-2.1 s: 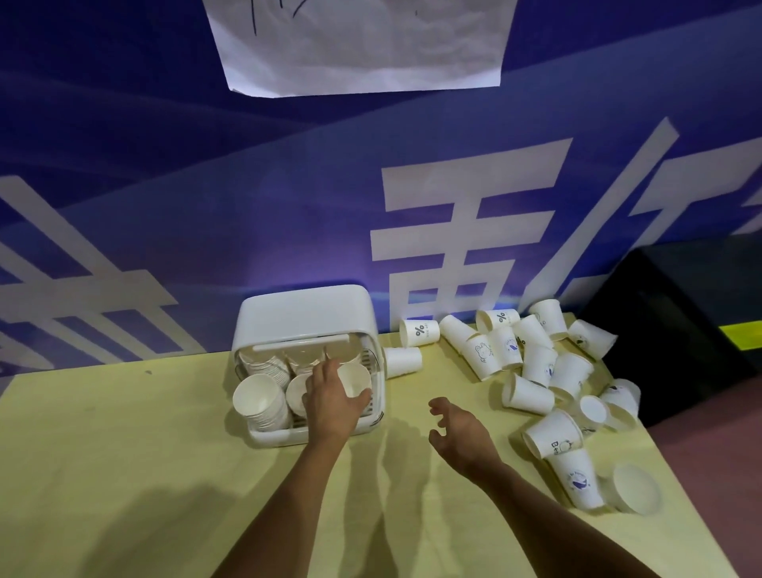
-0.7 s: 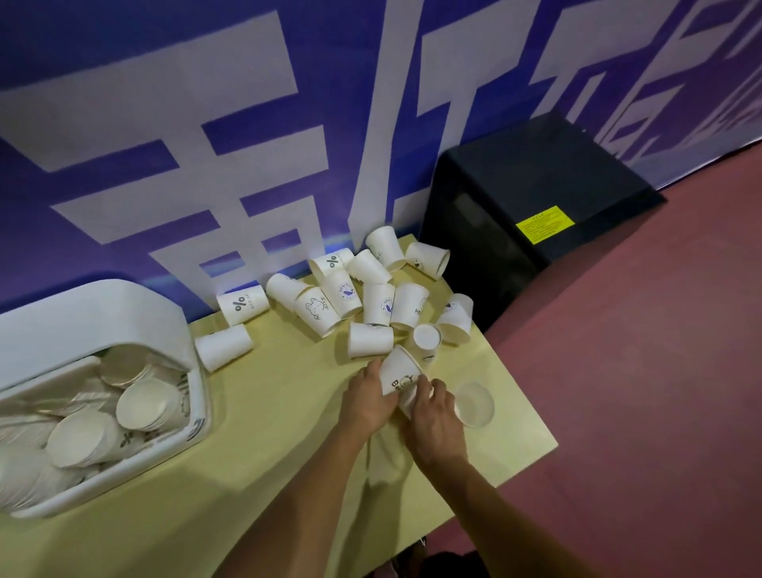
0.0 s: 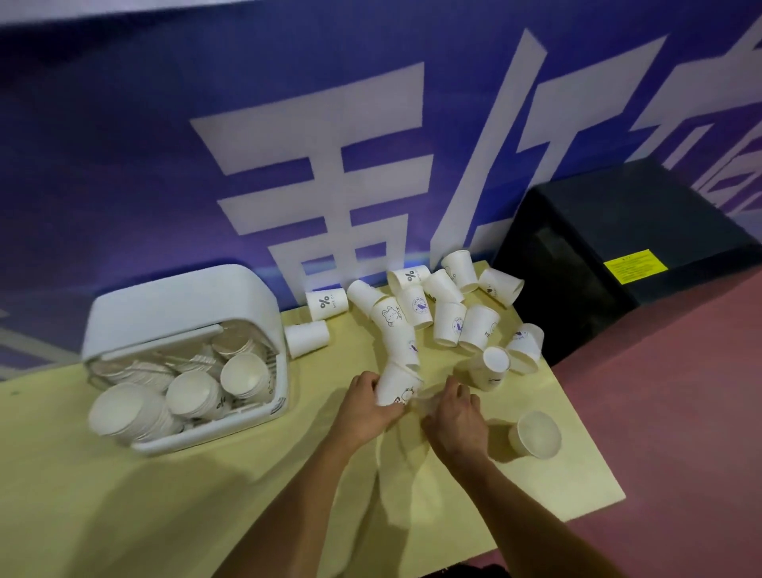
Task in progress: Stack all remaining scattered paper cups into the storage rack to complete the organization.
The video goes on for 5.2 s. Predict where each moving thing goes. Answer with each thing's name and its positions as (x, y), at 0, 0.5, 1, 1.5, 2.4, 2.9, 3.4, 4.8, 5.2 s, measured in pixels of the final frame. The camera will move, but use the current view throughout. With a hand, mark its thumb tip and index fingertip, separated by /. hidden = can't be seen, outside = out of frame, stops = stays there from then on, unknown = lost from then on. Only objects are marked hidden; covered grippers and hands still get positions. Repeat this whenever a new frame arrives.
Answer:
white paper cup with black lettering: (398, 385) (280, 375) (221, 365) (231, 377) (229, 384) hidden hidden hidden hidden
white paper cup with blue logo: (429, 403) (335, 382) (308, 377) (301, 371) (209, 363) (238, 369) stops
white paper cup: (536, 435) (536, 435) (536, 435) (536, 435) (536, 435) (536, 435) (536, 435) (541, 417) (555, 415)
left hand: (404, 405)/(383, 386) (298, 399)/(273, 372) (246, 383)/(205, 361) (248, 384)/(215, 364) (228, 379)/(190, 356) (250, 387)/(213, 358) (288, 383)/(266, 359) (491, 382)/(473, 347) (503, 381)/(495, 352)
right hand: (431, 419)/(447, 385) (334, 401)/(352, 352) (310, 396)/(324, 346) (299, 390)/(312, 340) (288, 428)/(282, 385) (310, 430)/(306, 397) (351, 413)/(354, 385) (527, 430)/(549, 397) (547, 424)/(567, 392)

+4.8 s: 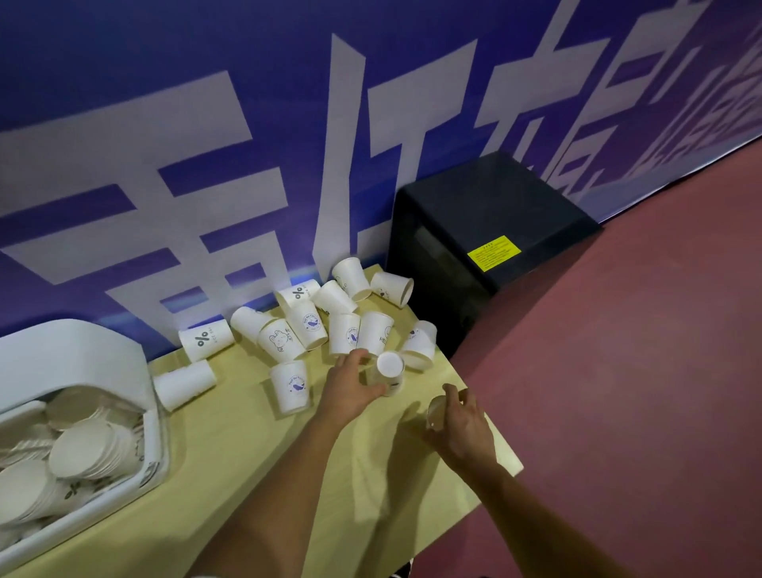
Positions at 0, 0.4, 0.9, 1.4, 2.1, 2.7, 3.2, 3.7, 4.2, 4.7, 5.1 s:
white paper cup: (439, 412) (451, 408) (347, 394) (140, 444) (161, 430) (84, 424) (67, 449) (71, 448) (83, 447) stops
white paper cup with blue logo: (388, 371) (395, 376) (289, 386) (90, 471) (72, 430) (88, 450) hidden hidden hidden hidden hidden
left hand: (388, 389)/(368, 356) (400, 385)/(390, 357) (274, 401)/(244, 404) (81, 514)/(71, 474) (87, 457)/(21, 442) (93, 480)/(59, 447) (63, 490)/(45, 462) (46, 505)/(36, 475) (68, 500)/(68, 485) (171, 424)/(170, 414) (200, 388)/(187, 365)
right hand: (426, 429)/(444, 391) (443, 420)/(457, 383) (339, 416)/(351, 376) (125, 475)/(142, 409) (140, 453)/(153, 395) (52, 459)/(74, 387) (47, 483)/(32, 422) (49, 480)/(45, 432) (120, 469)/(127, 433) (235, 417)/(253, 389) (269, 392)/(291, 359)

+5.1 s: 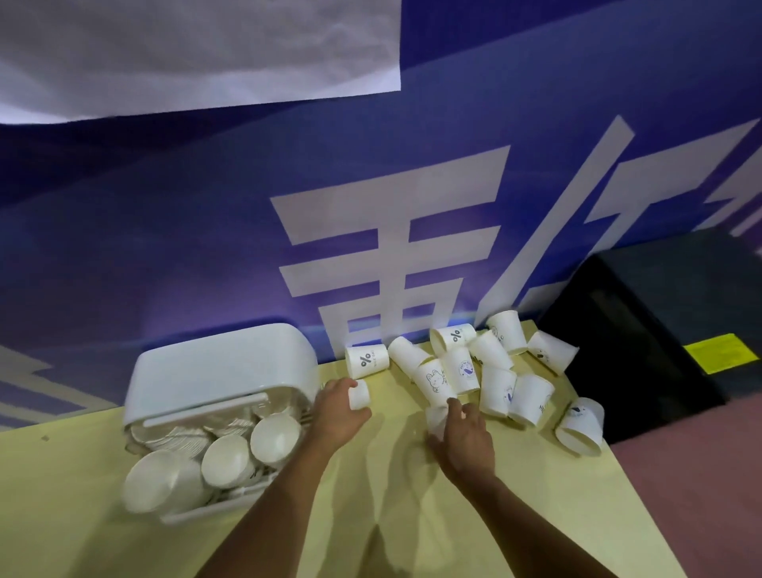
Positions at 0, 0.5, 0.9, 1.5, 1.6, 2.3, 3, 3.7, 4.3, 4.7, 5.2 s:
white paper cup with blue logo: (439, 421) (439, 420) (439, 424) (433, 437) (422, 435) (348, 442) (352, 444) (318, 428) (271, 427) (268, 435) (267, 436)
white paper cup with percent logo: (355, 394) (364, 401) (370, 410) (381, 428) (376, 427) (264, 457) (259, 439) (270, 441) (264, 450) hidden hidden
left hand: (368, 410)/(357, 384) (356, 411)/(367, 380) (358, 418)/(371, 389) (377, 443)/(385, 402) (382, 442)/(378, 399) (264, 481)/(232, 459) (280, 464)/(245, 435) (288, 460)/(256, 427) (263, 483)/(242, 440) (241, 493)/(232, 451) (240, 495)/(237, 461)
right hand: (429, 434)/(450, 404) (431, 429)/(454, 408) (432, 437)/(452, 414) (427, 455)/(447, 417) (417, 456)/(437, 415) (340, 481)/(359, 423) (346, 481)/(363, 423) (300, 459)/(326, 394) (256, 462)/(264, 402) (255, 467)/(279, 410) (262, 477)/(290, 435)

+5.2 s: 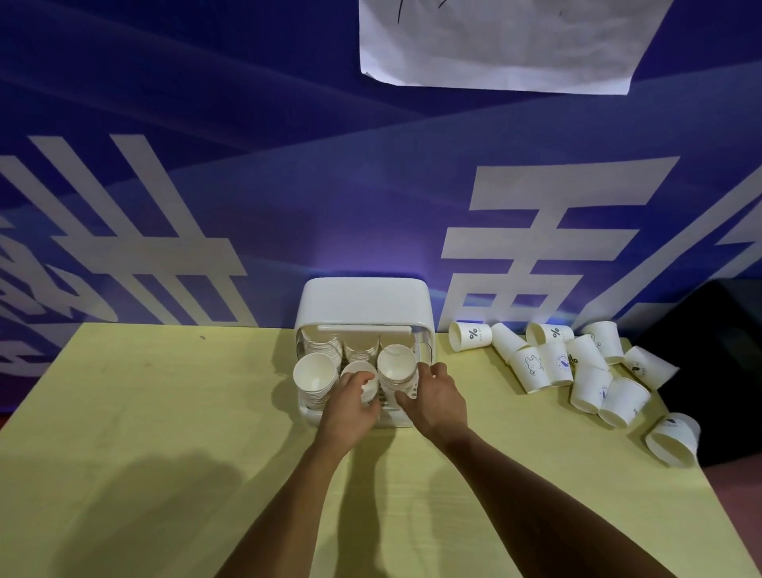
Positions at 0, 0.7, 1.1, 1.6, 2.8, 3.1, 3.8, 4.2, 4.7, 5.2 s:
white paper cup with percent logo: (470, 335) (470, 335) (470, 335) (479, 332) (475, 321) (445, 343) (367, 363) (365, 359) (365, 363) (364, 350)
white paper cup: (507, 341) (507, 341) (507, 341) (503, 338) (504, 340) (476, 360) (439, 361) (419, 359) (405, 363) (398, 369)
left hand: (376, 402)/(374, 378) (456, 404)/(455, 390) (491, 383)/(480, 357) (478, 350)/(475, 319) (487, 339)/(469, 301) (460, 357)/(428, 321) (381, 382)/(344, 357) (377, 380)/(348, 339) (376, 384)/(347, 343) (380, 373)/(346, 328)
right hand: (398, 391)/(419, 368) (482, 402)/(501, 381) (508, 381)/(529, 364) (506, 352)/(519, 332) (504, 348)/(527, 331) (467, 368)/(490, 344) (427, 368)/(453, 336) (409, 372)/(424, 328) (396, 376)/(406, 336) (406, 392)/(404, 362)

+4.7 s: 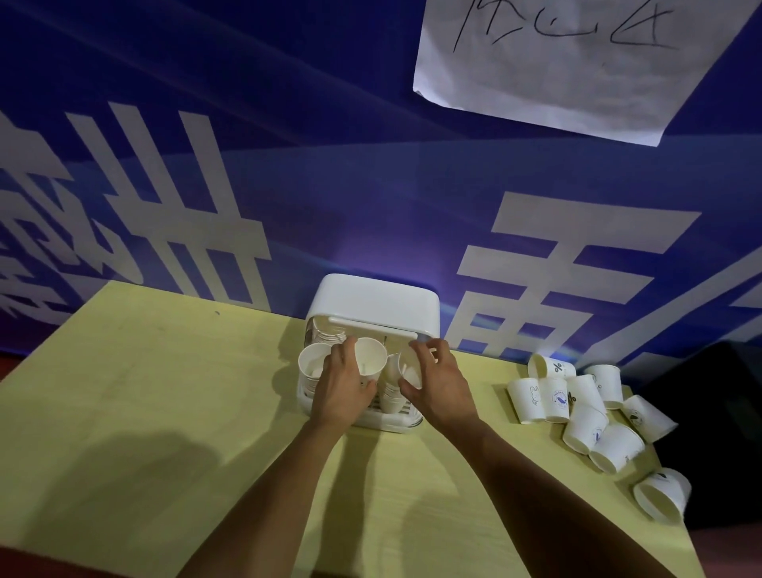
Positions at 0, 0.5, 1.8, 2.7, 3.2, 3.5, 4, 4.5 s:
white paper cup with percent logo: (368, 360) (370, 347) (401, 369) stops
white paper cup with cartoon drawing: (526, 399) (526, 399) (526, 399) (526, 399) (524, 400) (518, 394) (511, 381) (458, 352)
white paper cup with blue logo: (555, 399) (555, 399) (555, 399) (555, 399) (553, 396) (542, 395) (538, 390) (491, 361)
left hand: (375, 382)/(354, 338) (382, 371)/(356, 323) (408, 382)/(387, 349) (495, 416)/(486, 397) (530, 414)/(502, 385) (541, 397)/(506, 368) (531, 388)/(507, 350) (474, 372)/(453, 325)
right hand: (396, 377)/(412, 341) (403, 395)/(405, 366) (439, 418)/(441, 391) (535, 448)/(544, 428) (556, 409)/(572, 399) (549, 398)/(562, 397) (533, 396)/(556, 386) (488, 362)/(509, 354)

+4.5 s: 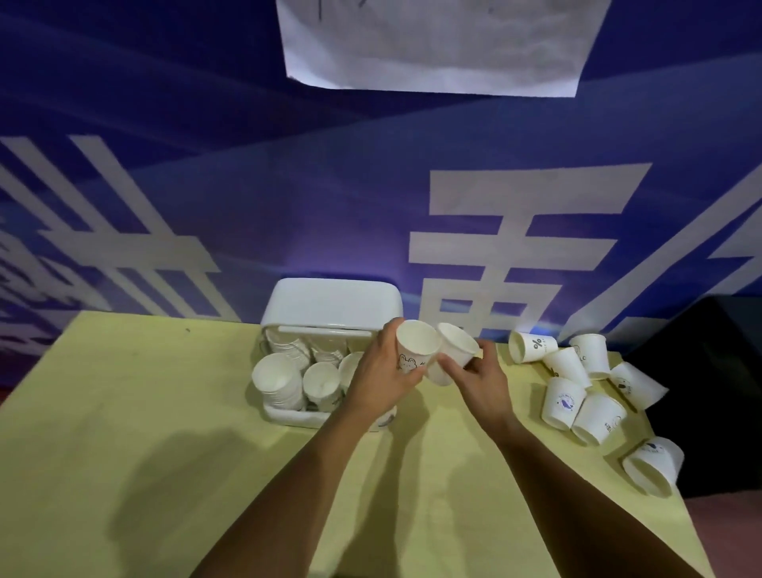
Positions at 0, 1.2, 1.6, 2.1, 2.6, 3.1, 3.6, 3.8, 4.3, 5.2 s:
white paper cup with cartoon drawing: (416, 346) (320, 367) (323, 375) (325, 378) (324, 375) (319, 379) stops
white paper cup with blue logo: (452, 350) (360, 368) (358, 368) (360, 371) stops
white paper cup with blue logo: (562, 403) (562, 403) (562, 403) (562, 403) (562, 403) (562, 403) (562, 403) (562, 403) (555, 400) (451, 365)
white paper cup with round gray logo: (598, 418) (598, 418) (598, 418) (598, 418) (598, 418) (598, 418) (598, 418) (598, 418) (596, 412) (499, 377)
left hand: (427, 368)/(402, 320) (324, 390)/(299, 351) (328, 396)/(307, 364) (325, 397)/(312, 371) (335, 387)/(327, 361) (420, 398)/(416, 379) (532, 439)/(516, 406) (552, 431)/(533, 398) (569, 412)/(547, 370) (480, 389)/(446, 344)
right hand: (440, 355)/(466, 342) (349, 383)/(374, 354) (341, 380)/(374, 353) (345, 384)/(381, 349) (362, 391)/(385, 363) (461, 418)/(483, 398) (584, 450)/(610, 454) (592, 440)/(616, 448) (588, 410)/(617, 424) (482, 384)/(508, 367)

